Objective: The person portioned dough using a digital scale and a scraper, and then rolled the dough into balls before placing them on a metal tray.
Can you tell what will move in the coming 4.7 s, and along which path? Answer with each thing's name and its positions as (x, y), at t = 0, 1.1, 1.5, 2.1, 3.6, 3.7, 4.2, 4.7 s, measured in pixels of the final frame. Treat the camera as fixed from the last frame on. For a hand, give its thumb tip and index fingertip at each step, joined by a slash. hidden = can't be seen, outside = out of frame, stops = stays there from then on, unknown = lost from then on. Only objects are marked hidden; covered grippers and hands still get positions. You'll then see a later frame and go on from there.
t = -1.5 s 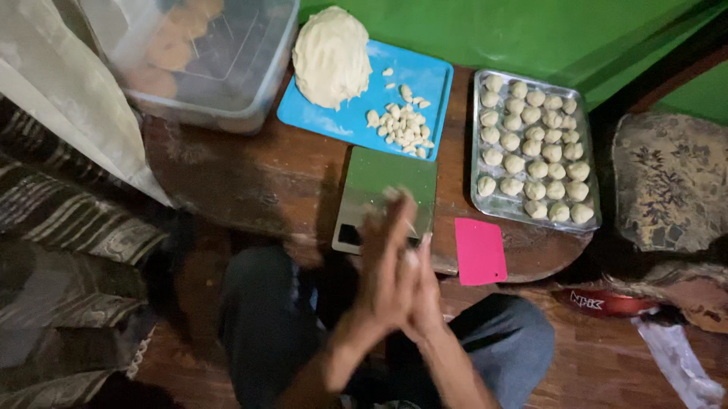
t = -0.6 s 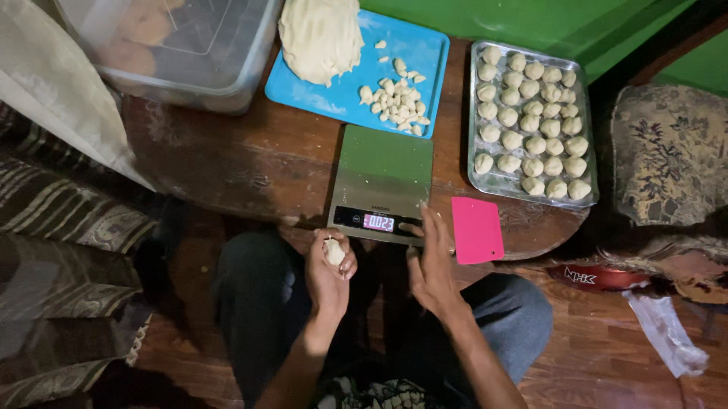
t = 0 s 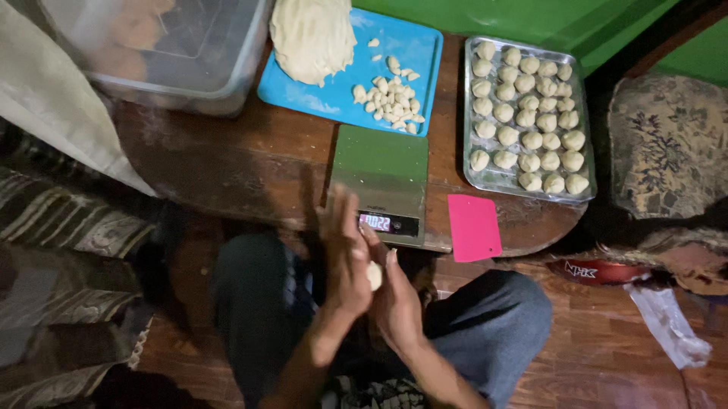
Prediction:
small dough ball: (373, 275) (340, 278) (342, 273) hidden (348, 288) (350, 287) (350, 288) (356, 288)
left hand: (356, 256)/(352, 205) (324, 265)/(348, 263) (334, 261)/(347, 253) (424, 348)/(423, 280) (337, 275)/(359, 278) (340, 273)/(359, 275) (340, 273)/(361, 276) (352, 274)/(364, 266)
right hand: (392, 259)/(366, 237) (408, 256)/(417, 214) (418, 267)/(432, 218) (420, 246)/(390, 219) (413, 263)/(427, 219) (421, 266)/(434, 224) (409, 267)/(410, 222) (408, 265)/(412, 226)

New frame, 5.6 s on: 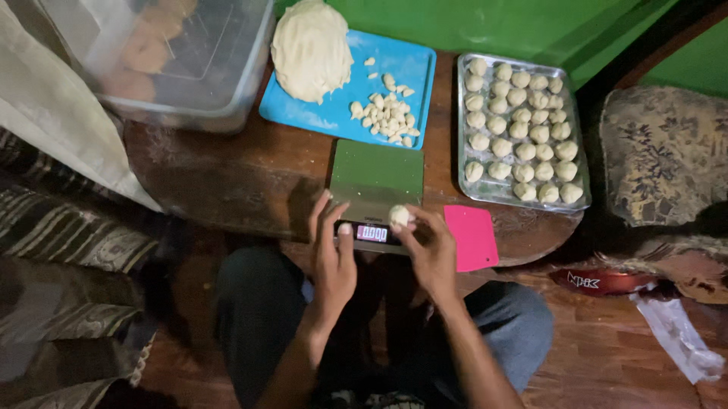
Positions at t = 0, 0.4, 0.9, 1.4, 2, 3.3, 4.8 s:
small dough ball: (398, 215) (380, 189) (377, 197) (380, 184) stops
left hand: (344, 231)/(348, 211) (347, 241)/(353, 226) (348, 249)/(357, 239) (349, 256)/(356, 246) (347, 260)/(357, 271) (341, 263)/(352, 271) (442, 261)/(462, 239)
right hand: (392, 234)/(407, 214) (396, 204)/(387, 188) (376, 210)/(387, 200) (389, 206)/(378, 189) (420, 209)/(414, 206) (428, 246)/(430, 238) (493, 253)/(500, 235)

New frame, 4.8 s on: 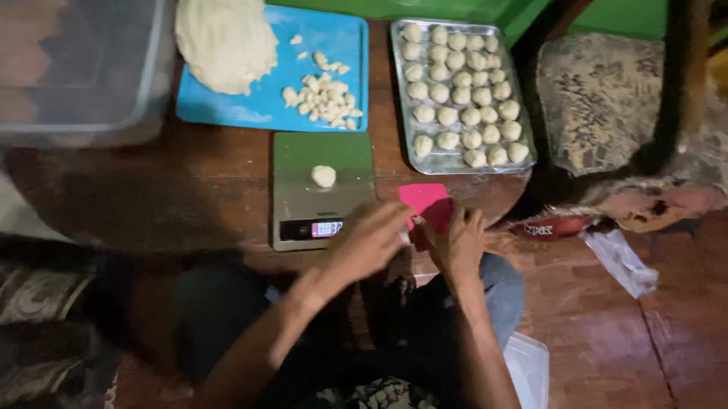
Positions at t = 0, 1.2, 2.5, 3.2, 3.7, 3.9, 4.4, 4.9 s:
pink plastic dough scraper: (427, 210) (311, 122) (427, 202) (371, 191) (326, 160) (311, 143) (408, 164) (430, 181)
left hand: (404, 245)/(419, 221) (327, 196)/(322, 180) (275, 130)/(272, 146) (325, 196)/(313, 173) (324, 195)/(326, 180) (323, 195)/(322, 186) (341, 180)/(325, 171) (340, 139)/(345, 129)
right hand: (452, 226)/(457, 206) (321, 167)/(323, 144) (441, 207)/(436, 202) (370, 190)/(373, 176) (350, 190)/(335, 164) (333, 163)/(323, 145) (419, 166)/(417, 156) (445, 185)/(444, 181)

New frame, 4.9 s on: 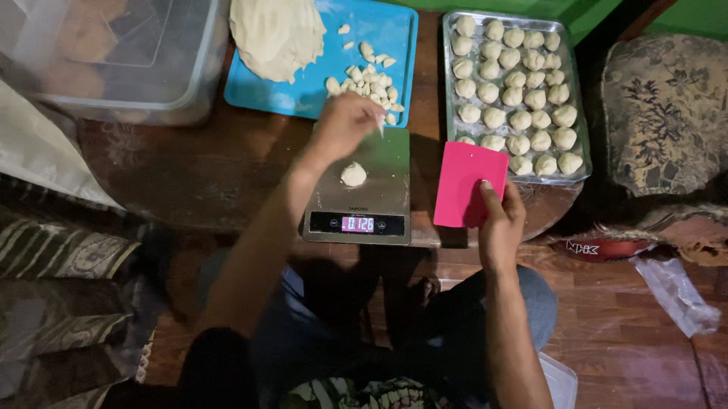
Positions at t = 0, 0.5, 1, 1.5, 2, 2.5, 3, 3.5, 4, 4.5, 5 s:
small dough ball: (354, 175) (354, 175) (354, 175) (359, 183) (323, 164) (347, 163) (360, 227) (317, 188) (318, 195) (335, 189) (355, 160)
pink plastic dough scraper: (470, 185) (459, 186) (457, 216) (453, 219) (447, 212) (449, 215) (455, 217) (456, 214) (458, 203) (466, 213) (464, 212)
left hand: (380, 133)/(386, 123) (336, 70)/(353, 57) (321, 169)/(319, 176) (360, 192)/(362, 178) (294, 146)/(340, 164) (350, 167)/(353, 152) (377, 257)/(381, 239) (316, 189)/(327, 187) (326, 205)/(326, 184) (340, 201)/(336, 183) (345, 181)/(354, 153)
right hand: (485, 191)/(484, 186) (476, 192)/(472, 186) (475, 224)/(473, 203) (471, 232)/(466, 212) (464, 228)/(463, 208) (466, 230)/(464, 211) (470, 233)/(469, 215) (472, 231)/(477, 213) (466, 227)/(476, 214) (483, 232)/(490, 226) (482, 230)/(488, 226)

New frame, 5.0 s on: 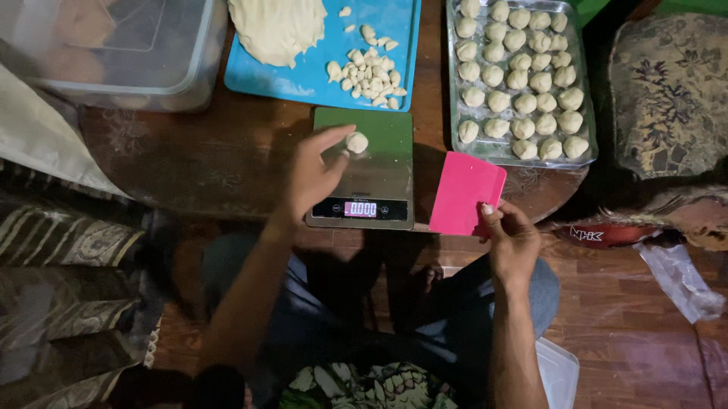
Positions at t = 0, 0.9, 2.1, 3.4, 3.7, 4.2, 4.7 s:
small dough ball: (357, 142) (355, 143) (328, 82) hidden hidden hidden hidden
pink plastic dough scraper: (468, 194) (461, 195) (443, 202) stops
thin dough scrap: (349, 28) (349, 28) (338, 11) hidden hidden hidden hidden
left hand: (347, 163)/(356, 134) (302, 182)/(307, 182) (322, 79)/(340, 80) (369, 151)/(371, 120) (433, 188)/(427, 126) (344, 158)/(338, 113) (320, 200)/(331, 179)
right hand: (486, 213)/(492, 208) (481, 213)/(484, 208) (357, 38)/(355, 31) (400, 125)/(381, 117) (427, 113)/(395, 92) (402, 172)/(386, 158) (409, 241)/(394, 196)

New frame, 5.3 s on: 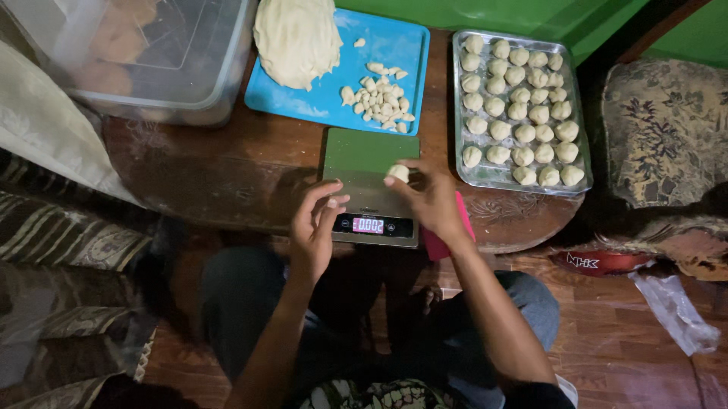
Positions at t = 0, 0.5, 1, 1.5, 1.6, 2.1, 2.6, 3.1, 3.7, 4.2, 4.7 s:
small dough ball: (398, 174) (372, 171) (372, 171) (372, 171) (372, 171) (372, 157) (332, 139) (335, 70) (324, 109) (321, 114) (327, 117)
small dough scrap: (359, 42) (359, 42) (359, 42) (359, 42) (359, 42) (359, 42) (360, 43) (355, 68) hidden hidden hidden
left hand: (339, 209)/(342, 194) (333, 212)/(339, 198) (327, 220)/(329, 212) (339, 217)/(342, 209) (358, 207)/(356, 189) (365, 143)/(384, 163) (336, 127)/(348, 134) (364, 72)/(366, 56) (327, 86)/(331, 84) (289, 86)/(331, 100) (314, 98)/(340, 114)
right hand: (383, 188)/(397, 168) (425, 164)/(415, 157) (485, 218)/(475, 216) (479, 216)/(468, 214) (474, 213)/(461, 211) (425, 123)/(417, 129) (361, 48)/(362, 46) (365, 73)/(366, 67) (382, 51)/(379, 49) (390, 49)/(384, 45) (392, 64)/(377, 41)

